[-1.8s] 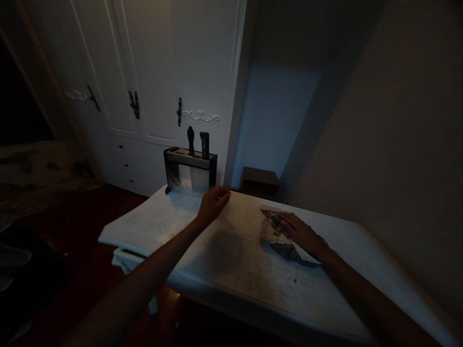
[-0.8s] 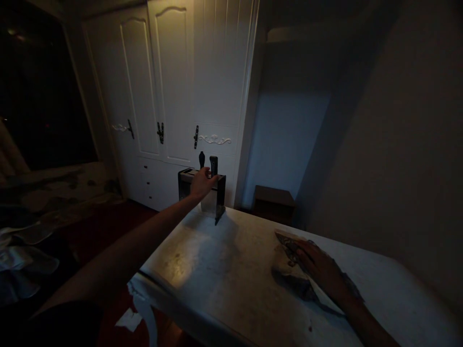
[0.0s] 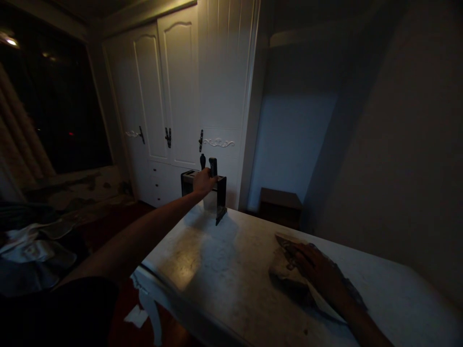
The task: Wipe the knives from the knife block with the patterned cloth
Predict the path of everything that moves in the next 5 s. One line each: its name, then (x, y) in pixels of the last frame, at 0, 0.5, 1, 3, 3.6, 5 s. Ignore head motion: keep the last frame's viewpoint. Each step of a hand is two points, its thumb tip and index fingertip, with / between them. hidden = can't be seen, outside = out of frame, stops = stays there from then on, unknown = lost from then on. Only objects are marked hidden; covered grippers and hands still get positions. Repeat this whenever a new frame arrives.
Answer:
black-handled cleaver: (211, 192) (212, 172) (213, 153) (288, 238) (292, 243) (273, 225)
patterned cloth: (307, 280) (307, 280) (307, 280) (308, 281) (310, 287) (292, 271)
left hand: (217, 176)/(214, 176) (217, 154)/(213, 152) (223, 135)/(217, 130) (270, 236)/(270, 229) (270, 239)/(278, 238) (272, 250)/(271, 250)
right hand: (298, 253)/(291, 247) (298, 253)/(292, 248) (298, 253)/(292, 248) (328, 257)/(322, 256) (328, 247)/(317, 249) (299, 269)/(305, 237)

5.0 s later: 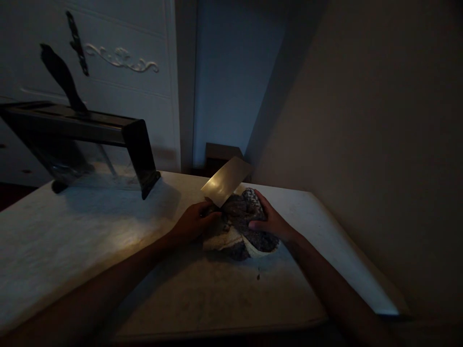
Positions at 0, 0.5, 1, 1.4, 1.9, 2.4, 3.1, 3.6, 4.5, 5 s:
black-handled cleaver: (222, 185) (220, 184) (217, 181) (220, 179) (220, 183) (220, 183) (228, 185) (231, 186) (227, 198) (224, 192)
patterned cloth: (242, 227) (241, 223) (229, 210) (234, 213) (236, 214) (233, 214) (228, 220) (230, 220) (246, 212) (248, 211)
left hand: (223, 215)/(221, 214) (218, 212)/(219, 207) (216, 214)/(215, 211) (214, 218)/(214, 214) (215, 215)/(216, 210) (214, 214)/(213, 212) (214, 219)/(214, 214) (217, 220)/(215, 216) (215, 223)/(211, 221) (212, 217)/(211, 221)
right hand: (250, 224)/(253, 190) (256, 211)/(253, 191) (236, 209)/(231, 182) (220, 222)/(209, 198) (226, 222)/(216, 215) (233, 221)/(226, 203) (231, 220)/(219, 208) (226, 215)/(223, 191) (251, 193)/(247, 179) (250, 193)/(257, 179)

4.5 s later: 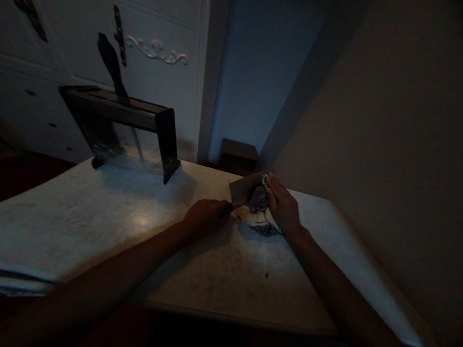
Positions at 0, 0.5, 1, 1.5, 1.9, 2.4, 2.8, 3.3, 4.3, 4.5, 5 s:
black-handled cleaver: (241, 193) (239, 186) (236, 180) (247, 184) (256, 187) (240, 194) (243, 194) (239, 183) (245, 196) (245, 196) (241, 189)
patterned cloth: (259, 209) (260, 209) (260, 207) (247, 214) (244, 217) (254, 211) (268, 206) (269, 213) (277, 217) (276, 218) (272, 218)
left hand: (227, 215)/(224, 213) (226, 209)/(223, 213) (226, 204)/(225, 206) unknown
right hand: (266, 191)/(264, 176) (265, 191)/(273, 178) (268, 195)/(270, 181) (259, 208)/(264, 192) (248, 211)/(242, 193) (266, 196)/(263, 178) (280, 190)/(278, 176) (278, 197)/(270, 187) (290, 199)/(282, 183) (291, 199)/(281, 184) (287, 199)/(277, 186)

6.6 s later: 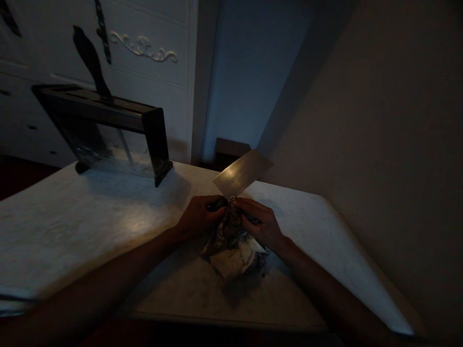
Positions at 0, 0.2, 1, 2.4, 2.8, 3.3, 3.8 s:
black-handled cleaver: (237, 178) (239, 181) hidden (241, 181) (238, 180) (235, 187) (236, 190)
patterned cloth: (234, 246) (234, 248) (264, 206) (243, 212) (241, 210) stops
right hand: (241, 216)/(231, 203) (240, 218)/(229, 208) (280, 187)/(280, 179) (230, 213)/(222, 199) (236, 204)/(228, 192) (250, 198)/(245, 180) (249, 202)/(241, 185)

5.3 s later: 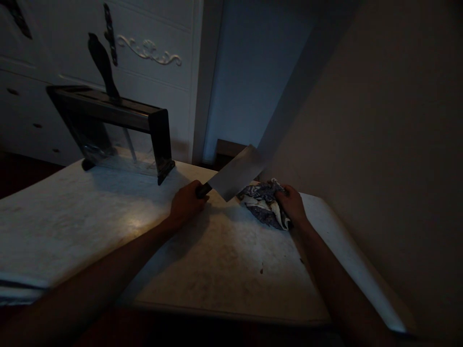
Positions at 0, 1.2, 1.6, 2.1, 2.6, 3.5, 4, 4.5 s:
black-handled cleaver: (230, 178) (253, 183) (240, 189) (240, 183) (244, 175) (236, 163) (234, 158) (237, 153)
patterned cloth: (265, 203) (253, 204) (251, 199) (261, 198) (260, 201) (246, 210) (267, 201) (239, 212)
left hand: (206, 196)/(203, 194) (220, 203)/(217, 197) (219, 202)/(215, 197) (220, 201)/(214, 199) (225, 197)/(217, 197) (219, 185)/(216, 190) (217, 183)/(213, 188) (221, 191)/(218, 185)
right hand: (277, 191)/(274, 189) (234, 213)/(231, 195) (257, 194)/(258, 175) (270, 190)/(269, 174) (266, 192)/(268, 178) (260, 192)/(255, 185) (291, 179)/(286, 181) (256, 190)/(247, 191)

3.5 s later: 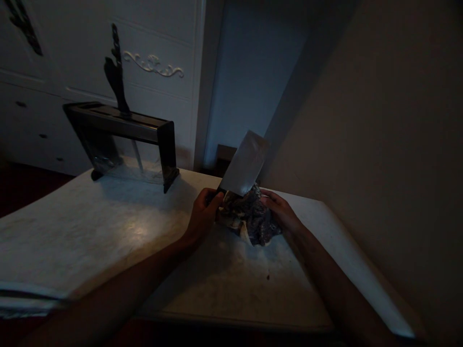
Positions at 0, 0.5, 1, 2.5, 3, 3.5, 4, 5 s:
black-handled cleaver: (239, 171) (237, 166) (240, 161) (272, 175) (274, 174) (275, 177) (277, 183) (273, 182)
patterned cloth: (250, 216) (270, 207) (244, 219) (249, 220) (249, 221) (244, 214) (249, 215) (250, 215)
left hand: (224, 193)/(220, 198) (222, 191)/(218, 196) (226, 198)/(222, 192) (233, 206)/(233, 188) (243, 214)/(243, 210) (254, 235)/(259, 212) (258, 256)/(255, 214) (250, 236)/(248, 201)
right hand: (262, 198)/(258, 191) (292, 185)/(288, 187) (260, 197)/(251, 198) (250, 202)/(250, 203) (247, 198)/(248, 202) (258, 192)/(253, 203) (268, 189)/(256, 200) (259, 193)/(254, 195)

